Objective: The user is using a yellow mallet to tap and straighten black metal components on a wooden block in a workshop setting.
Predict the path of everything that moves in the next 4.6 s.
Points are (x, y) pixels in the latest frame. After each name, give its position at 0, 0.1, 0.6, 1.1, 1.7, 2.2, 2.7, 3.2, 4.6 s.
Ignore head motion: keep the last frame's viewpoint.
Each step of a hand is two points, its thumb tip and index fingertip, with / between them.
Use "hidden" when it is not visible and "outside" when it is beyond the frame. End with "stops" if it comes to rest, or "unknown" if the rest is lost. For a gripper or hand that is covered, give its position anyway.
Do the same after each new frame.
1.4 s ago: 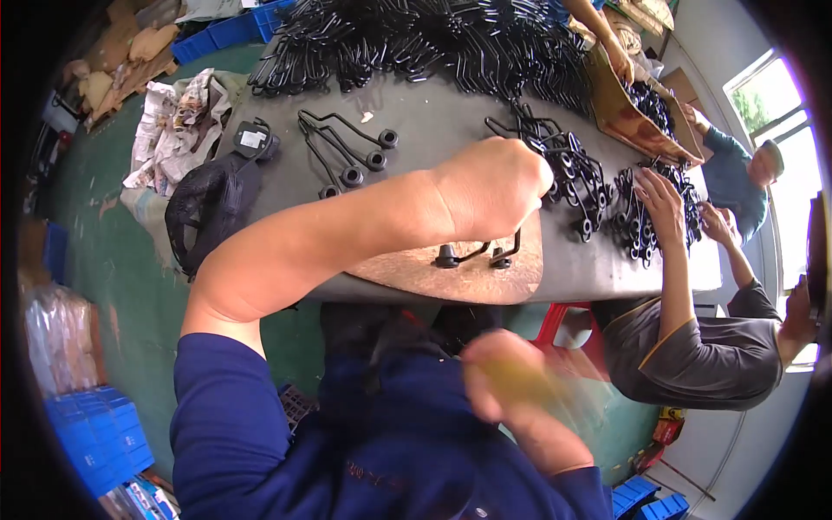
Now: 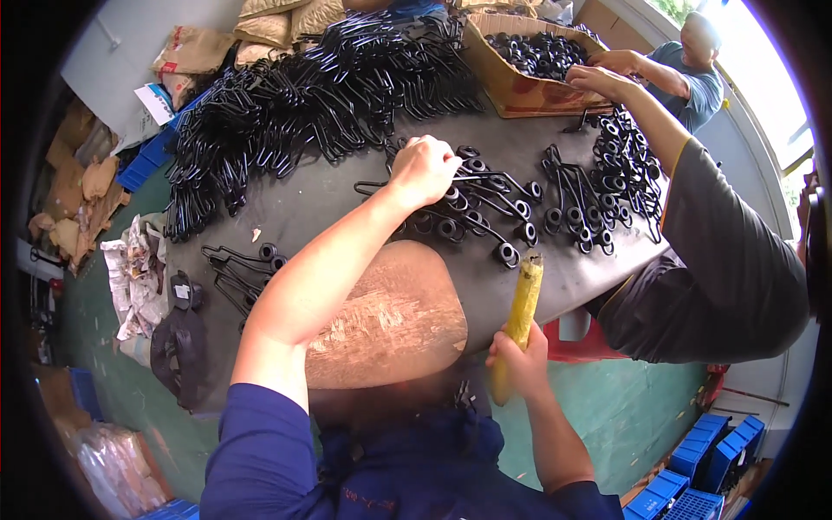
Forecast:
yellow mallet: (519, 325) (518, 326) (518, 325) (516, 325) (517, 322) (516, 321) outside (390, 395) (508, 332)
black bent metal component: hidden hidden (428, 197) (452, 179) (372, 181) (373, 241) (363, 347) (361, 344) hidden
black bent metal component: hidden hidden hidden hidden hidden (383, 265) (389, 290) (389, 290) (391, 263)
left hand: (455, 167)/(448, 167) (445, 179)/(440, 167) (417, 203)/(417, 172) (434, 156)/(442, 162) (307, 193)/(320, 184) (329, 213)/(346, 205) (365, 304)/(367, 304) (363, 295)/(362, 293) (361, 262)/(365, 249)
right hand: (498, 335)/(504, 330) (498, 336)/(505, 331) (496, 336)/(502, 329) (494, 339)/(501, 329) (495, 336)/(501, 328) (497, 331)/(502, 325) (460, 509)/(485, 473) (382, 425)/(394, 407) (488, 345)/(495, 340)

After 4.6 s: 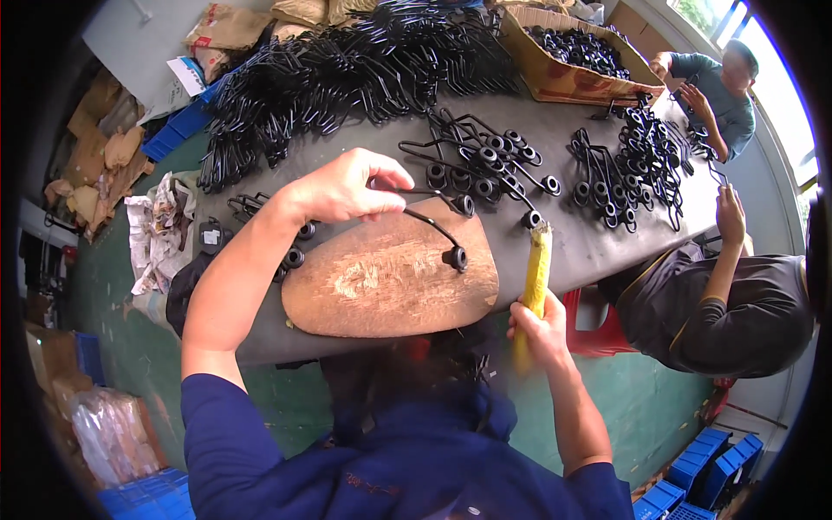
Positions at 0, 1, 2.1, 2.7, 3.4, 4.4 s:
yellow mallet: (533, 294) (419, 363) (536, 295) (547, 286) (547, 286) (470, 352)
black bent metal component: (426, 214) (417, 278) (264, 228) hidden hidden hidden
black bent metal component: hidden hidden hidden (461, 139) (453, 138) (372, 308)
left hand: (401, 206)/(404, 196) (424, 241)/(416, 244) (239, 187)/(239, 195) (441, 116)/(429, 113) (440, 118)/(430, 123) (410, 247)/(418, 232)
right hand: (513, 306)/(520, 302) (405, 379)/(419, 376) (517, 303)/(524, 302) (527, 294)/(533, 290) (527, 294)/(533, 291) (449, 365)/(462, 361)

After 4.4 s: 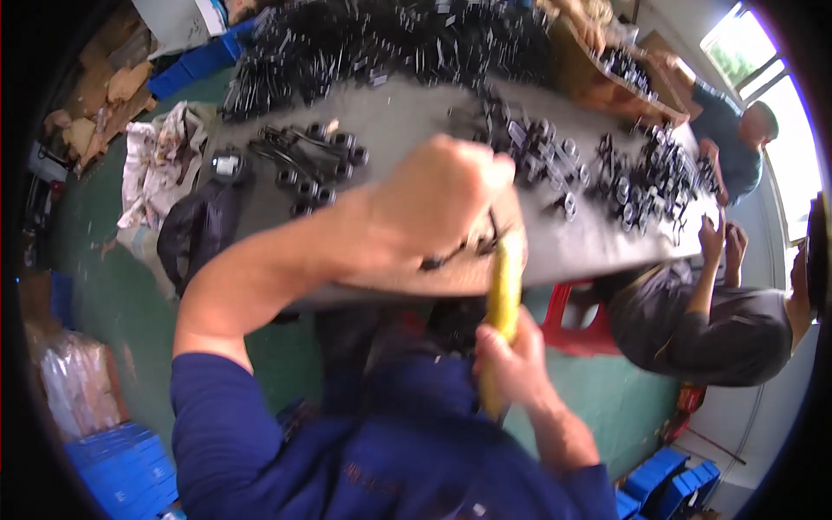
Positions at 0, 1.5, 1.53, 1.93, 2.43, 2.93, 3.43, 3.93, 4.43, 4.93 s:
yellow mallet: (501, 318) (508, 302) (508, 302) (515, 296) (488, 296) (510, 273) (462, 304) (530, 285) stops
black bent metal component: (468, 240) (334, 108) stops
black bent metal component: hidden (491, 133) (494, 131) (496, 165) (444, 224) (433, 205) (414, 177) (299, 137) hidden hidden
black bent metal component: hidden hidden hidden hidden hidden hidden hidden (524, 132) (529, 146) (477, 213)
left hand: (488, 196)/(498, 183) (460, 120)/(455, 113) (463, 112)/(459, 108) (506, 124)/(492, 120) (463, 183)/(439, 183) (452, 151)/(426, 155) (402, 114)/(386, 125) (272, 111)/(262, 106) (530, 129)/(516, 131) (484, 161)/(475, 156)
right hand: (479, 329)/(489, 327) (494, 332)/(485, 325) (491, 330)/(484, 323) (493, 330)/(504, 325) (469, 344)/(487, 331) (478, 340)/(496, 320) (457, 354)/(474, 335) (510, 309)/(513, 305) (513, 298)/(502, 302) (533, 286)/(505, 295)

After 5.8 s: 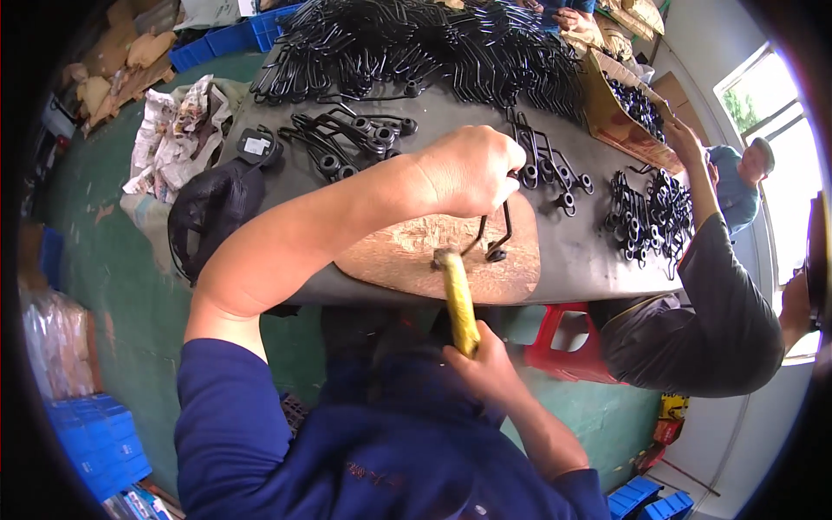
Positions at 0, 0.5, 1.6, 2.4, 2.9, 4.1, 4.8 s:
yellow mallet: (460, 309) (559, 296) (558, 296) (561, 313) (517, 310) (559, 293) (507, 294)
black bent metal component: (489, 231) (354, 130) hidden hidden hidden hidden hidden
black bent metal component: (523, 146) (523, 146) (550, 167) (481, 239) (457, 167) hidden hidden
black bent metal component: hidden (540, 157) (540, 157) (540, 157) (540, 157) (568, 154) (478, 224)
left hand: (510, 181)/(494, 178) (320, 68)/(312, 82) (552, 143)/(556, 136) (508, 206)/(494, 208) (466, 122)/(461, 132) (576, 138)/(574, 135) (498, 193)/(488, 198)
right hand: (454, 353)/(469, 338) (536, 322)/(545, 317) (539, 315)/(546, 315) (506, 349)/(521, 337) (496, 356)/(508, 342) (540, 313)/(547, 315) (489, 336)/(497, 330)

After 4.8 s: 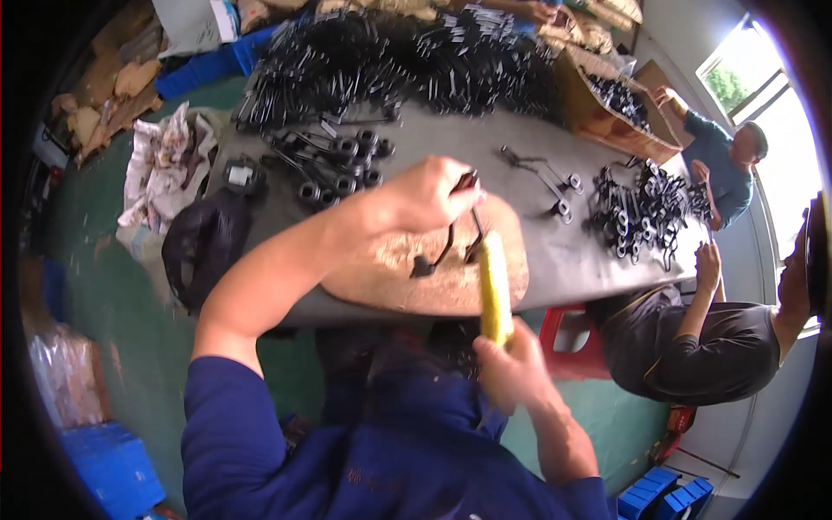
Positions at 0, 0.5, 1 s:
yellow mallet: (494, 299) (469, 329) (559, 295)
black bent metal component: (458, 231) (449, 225) (297, 160)
left hand: (475, 198)/(465, 204) (468, 169)/(460, 178) (272, 113)/(264, 114)
right hand: (478, 343)/(487, 336) (464, 374)/(480, 352) (539, 308)/(544, 309)

